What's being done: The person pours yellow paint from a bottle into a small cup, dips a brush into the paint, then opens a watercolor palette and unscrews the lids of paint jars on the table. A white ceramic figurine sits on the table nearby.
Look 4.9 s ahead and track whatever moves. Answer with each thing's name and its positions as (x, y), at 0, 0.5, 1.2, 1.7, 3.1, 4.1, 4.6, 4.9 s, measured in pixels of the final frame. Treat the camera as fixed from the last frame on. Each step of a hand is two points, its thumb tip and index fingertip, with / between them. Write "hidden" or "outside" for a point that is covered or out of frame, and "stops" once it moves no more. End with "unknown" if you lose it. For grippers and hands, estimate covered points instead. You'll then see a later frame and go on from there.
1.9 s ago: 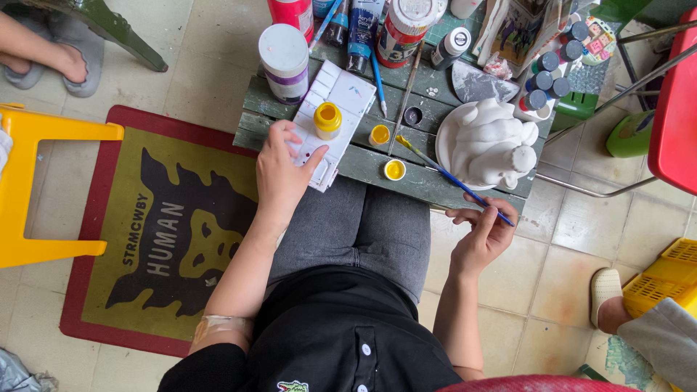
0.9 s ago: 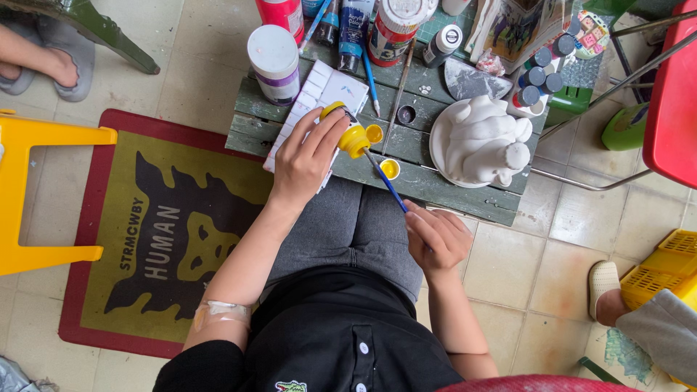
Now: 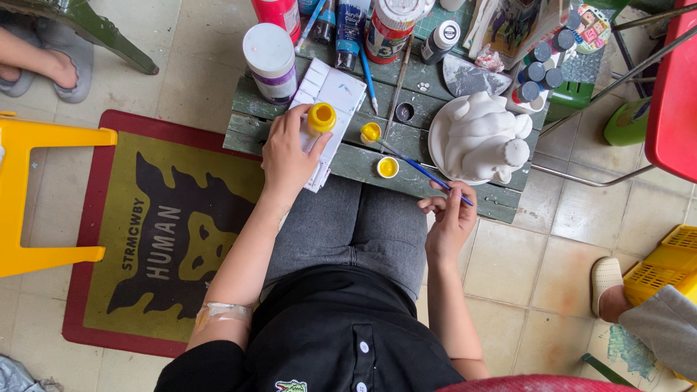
blue-handled paintbrush with yellow tip: (423, 171) (424, 168) (419, 186) (423, 189) (440, 183) (456, 182) (435, 177) (439, 182)
small clear cup of dark yellow paint: (370, 133) (370, 133) (374, 145) (377, 148) (379, 151) (374, 135) (377, 136) (382, 142)
left hand: (329, 135)/(307, 106) (352, 155)/(334, 140) (372, 157)/(366, 121) (373, 157)/(368, 127) (370, 157)/(370, 135) (373, 146)/(364, 122) (375, 146)/(367, 125) (376, 149)/(371, 134)
right hand: (460, 190)/(451, 185) (457, 189)/(454, 183) (441, 206)/(441, 202) (446, 209)/(446, 204) (477, 197)/(474, 195) (491, 208)/(493, 201) (461, 198)/(461, 195) (469, 203)/(470, 201)

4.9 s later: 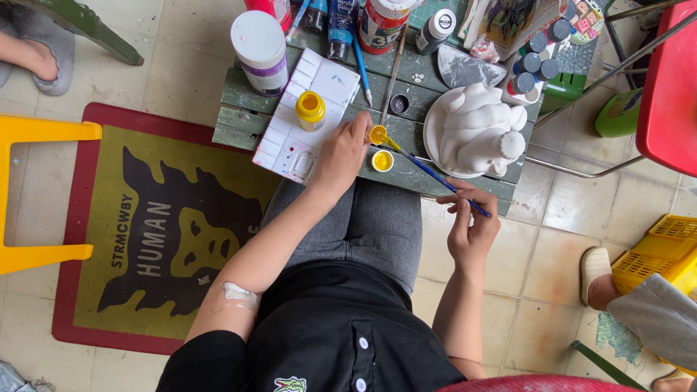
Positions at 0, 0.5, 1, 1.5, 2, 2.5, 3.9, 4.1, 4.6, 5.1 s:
yellow paint bottle: (310, 110) (310, 110) (310, 110) (310, 110) (310, 110) (310, 110) (309, 112) (312, 122) (323, 134) (328, 133)
blue-handled paintbrush with yellow tip: (435, 175) (467, 169) (467, 185) (433, 180) (452, 183) (438, 169) (438, 188) (440, 189) (417, 209) (397, 203)
left hand: (371, 142)/(365, 127) (368, 141)/(360, 121) (365, 150)/(361, 124) (362, 153)/(365, 130) (361, 152)/(367, 136) (362, 152)/(365, 137) (324, 130)/(297, 95) (319, 135)/(303, 104) (319, 146)/(320, 120) (315, 138)/(324, 123)
right hand: (464, 196)/(465, 194) (517, 200)/(510, 189) (523, 208)/(509, 200) (466, 193)/(474, 190) (487, 197)/(494, 196) (474, 177)/(478, 177) (468, 202)/(464, 205) (470, 205)/(463, 205) (441, 226)/(443, 220) (416, 219)/(414, 217)

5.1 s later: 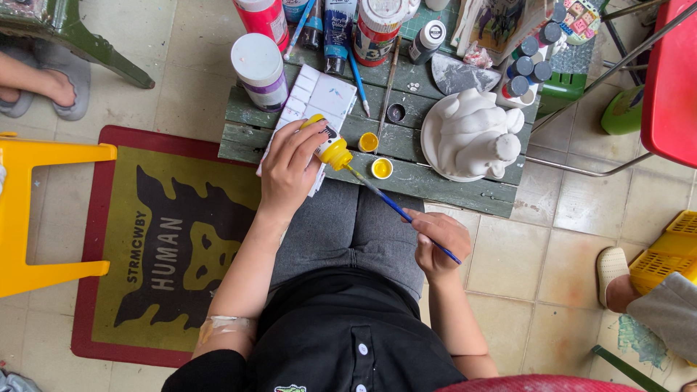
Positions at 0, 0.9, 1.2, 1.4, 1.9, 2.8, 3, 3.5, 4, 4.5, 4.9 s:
yellow paint bottle: (328, 144) (326, 105) (325, 98) (326, 96) (327, 93) (330, 95) (333, 102) (313, 123) stops
blue-handled paintbrush with yellow tip: (399, 209) (393, 191) (394, 190) (388, 186) (391, 177) (393, 170) (389, 166) (415, 169) (421, 180) (421, 181) (418, 188)
left hand: (317, 149)/(323, 134) (315, 113)/(323, 98) (317, 105)/(322, 92) (316, 105)/(324, 90) (317, 96)/(323, 84) (321, 97)/(329, 87) (332, 111)/(323, 88) (324, 139)/(303, 111) (323, 154)/(297, 147) (371, 153)/(360, 133) (370, 159)/(363, 139)
right hand: (417, 224)/(416, 222) (412, 222)/(408, 209) (411, 219)/(410, 210) (402, 212)/(400, 208) (407, 203)/(406, 197) (428, 192)/(414, 180) (424, 187)/(408, 174) (451, 196)/(438, 183) (446, 200)/(437, 188) (446, 201)/(438, 190) (440, 206)/(436, 198)

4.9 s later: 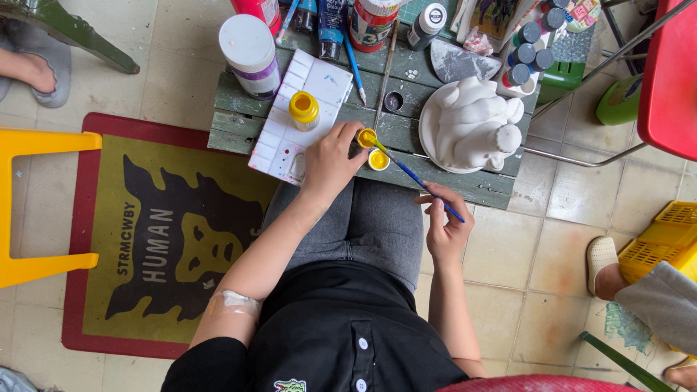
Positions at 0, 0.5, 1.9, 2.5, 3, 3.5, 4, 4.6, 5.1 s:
blue-handled paintbrush with yellow tip: (415, 179) (423, 185) (445, 181) (442, 170) (446, 170) (449, 173) (440, 174) (438, 180) (448, 186)
small clear cup of dark yellow paint: (367, 137) (373, 145) (373, 144) (373, 146) (377, 148) (377, 147) (373, 145) stops
right hand: (437, 197)/(432, 189) (442, 201)/(437, 195) (479, 193)/(469, 189) (474, 175)/(466, 174) (478, 174)/(470, 175) (487, 182)/(475, 180) (474, 186)/(469, 182) (466, 198)/(466, 195) (473, 206)/(474, 204)

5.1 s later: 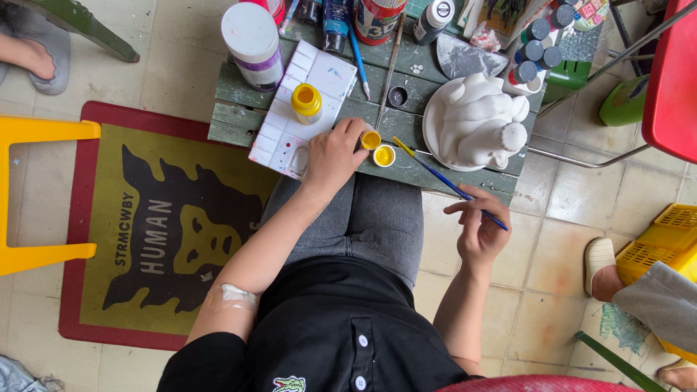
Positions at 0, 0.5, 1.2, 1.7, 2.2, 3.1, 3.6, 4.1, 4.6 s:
blue-handled paintbrush with yellow tip: (450, 184) (456, 183) (451, 182) (452, 185) (451, 185) (431, 192) (428, 191) (435, 178) (426, 176)
small clear cup of dark yellow paint: (370, 140) (366, 156) (362, 151) (360, 152) (362, 120) stops
left hand: (367, 151)/(359, 129) (365, 164)/(358, 145) (366, 160)/(357, 140) (353, 159)/(357, 138) (363, 137)/(349, 96) (374, 163)/(374, 138) (370, 163)/(370, 137) stops
right hand: (475, 204)/(476, 202) (486, 203)/(488, 198) (484, 202)/(485, 197) (486, 203)/(486, 198) (478, 202)/(483, 197) (450, 204)/(451, 203) (446, 206)/(451, 203) (466, 195)/(468, 190) (453, 190)/(452, 184)

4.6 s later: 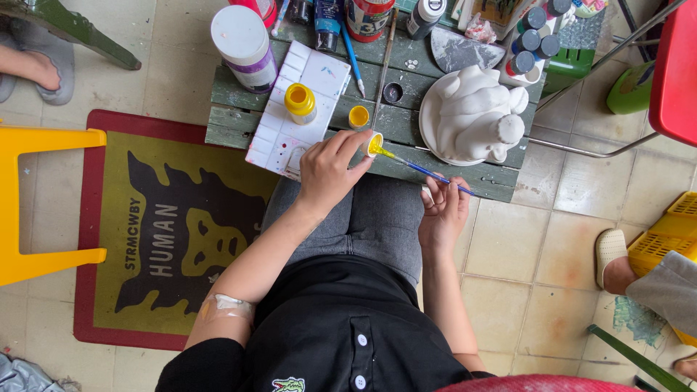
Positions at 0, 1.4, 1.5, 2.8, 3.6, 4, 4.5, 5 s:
yellow paint bottle: (301, 103) (315, 112) (316, 112) (322, 112) (298, 103) stops
blue-handled paintbrush with yellow tip: (427, 172) (388, 151) (392, 151) (416, 157) (421, 153) (424, 156) (434, 167) (434, 157)
small clear cup of dark yellow paint: (358, 118) (358, 118) (358, 118) (358, 118) (358, 118) (366, 120) (370, 125) (366, 130)
left hand: (369, 157)/(367, 133) (325, 123)/(304, 94) (325, 124)/(305, 94) (315, 128)/(326, 99) (317, 128)/(264, 95) (368, 136)/(352, 95) (371, 138)/(361, 115) (367, 140)/(357, 114)
right hand: (455, 186)/(453, 179) (415, 171)/(425, 166) (419, 170)/(428, 166) (449, 176)/(457, 172) (445, 171)/(453, 169) (445, 173)/(452, 170) (456, 184)/(462, 183) (463, 170)/(468, 166)

